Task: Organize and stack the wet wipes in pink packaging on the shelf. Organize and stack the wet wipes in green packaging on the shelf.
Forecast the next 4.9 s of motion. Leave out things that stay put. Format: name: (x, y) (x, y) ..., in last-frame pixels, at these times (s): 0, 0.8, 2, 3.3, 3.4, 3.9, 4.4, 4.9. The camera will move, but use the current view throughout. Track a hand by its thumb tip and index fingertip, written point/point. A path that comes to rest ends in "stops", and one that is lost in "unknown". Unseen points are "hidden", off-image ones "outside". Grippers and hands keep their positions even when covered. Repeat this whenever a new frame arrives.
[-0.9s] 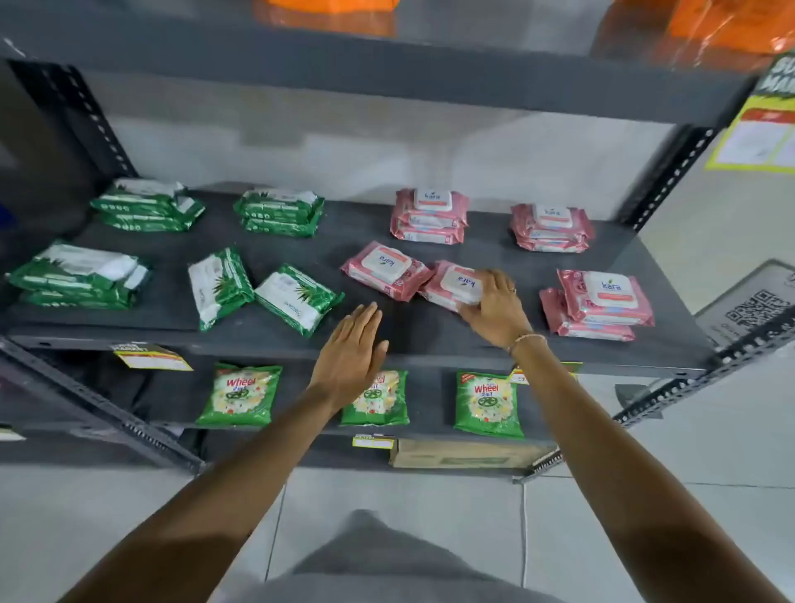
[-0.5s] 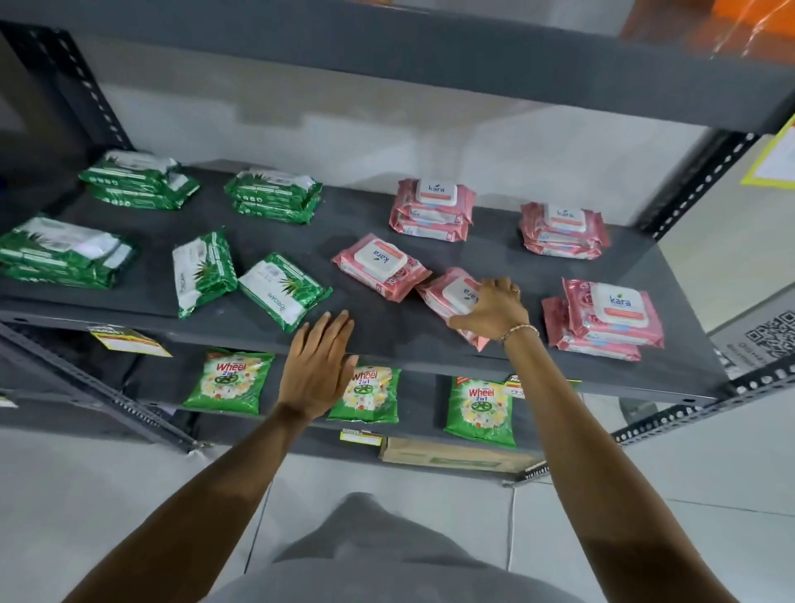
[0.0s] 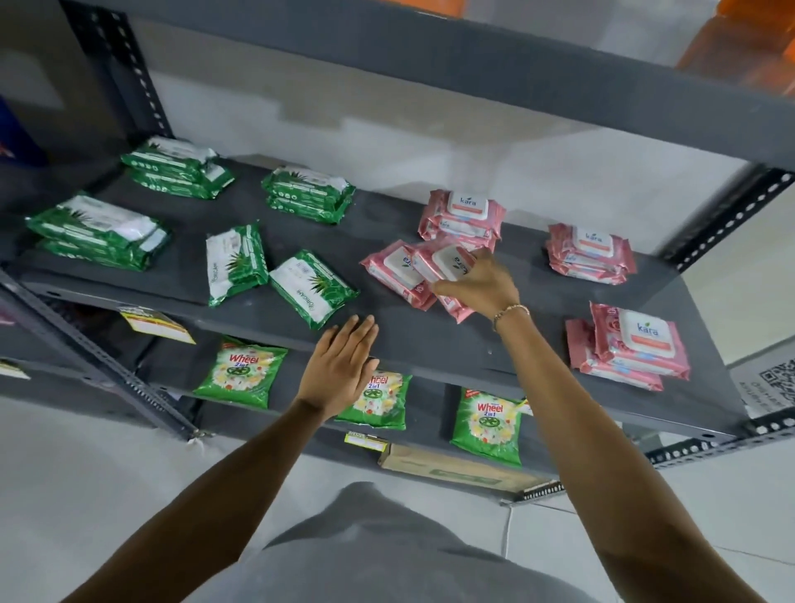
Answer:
pink Kara wet wipes pack: (451, 272) (416, 258) (449, 272) (471, 296) stops
pink Kara wet wipes pack: (397, 272) (396, 271) (444, 308) (450, 329) stops
green wet wipes pack: (312, 288) (312, 288) (312, 288) (312, 288) (312, 288) (304, 279) (239, 216) (217, 254)
left hand: (372, 359)/(368, 332) (404, 258)/(400, 280) (428, 259)/(434, 277) (300, 239)/(310, 235) (240, 251)/(249, 245) (177, 324)/(185, 293) (176, 313)/(184, 298) (168, 307)/(180, 293)
right hand: (432, 285)/(464, 262) (437, 250)/(438, 263) (471, 273)/(478, 300) (426, 254)/(421, 259) (367, 267)/(364, 270) (292, 309)/(330, 264) (219, 234)/(274, 225) (184, 238)/(257, 238)

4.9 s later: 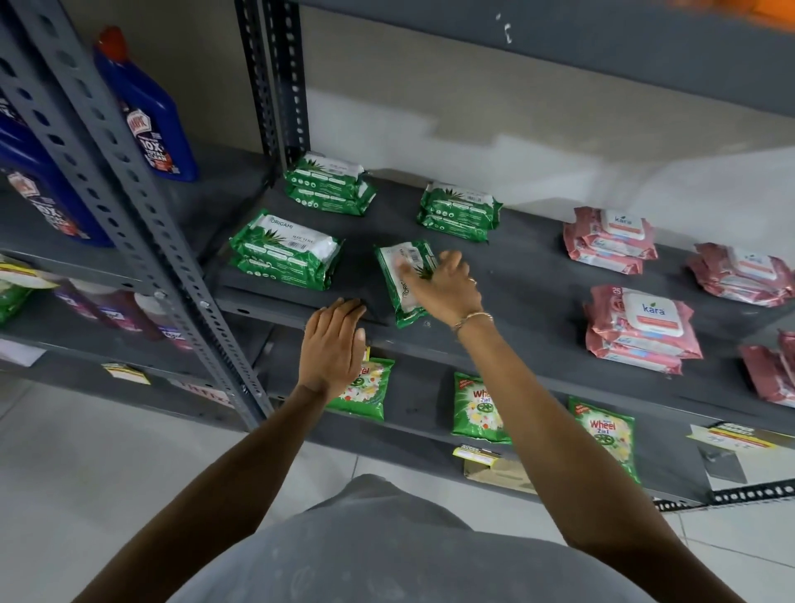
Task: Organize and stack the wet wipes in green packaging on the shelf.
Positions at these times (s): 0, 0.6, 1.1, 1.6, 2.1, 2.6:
green wet wipes pack: (411, 276) (434, 273) (437, 276) (442, 276) (452, 278) (450, 277)
green wet wipes pack: (407, 305) (436, 305) (435, 308) (437, 309) stops
left hand: (359, 327)/(359, 311) (409, 257)/(377, 261) (417, 253)/(395, 270) (421, 258)/(412, 271) (436, 264)/(423, 273) (431, 257)/(403, 279)
right hand: (395, 262)/(438, 259) (457, 261)/(498, 271) (458, 280)/(467, 298) (460, 285)/(466, 295) (472, 290)/(478, 296) (470, 286)/(474, 296)

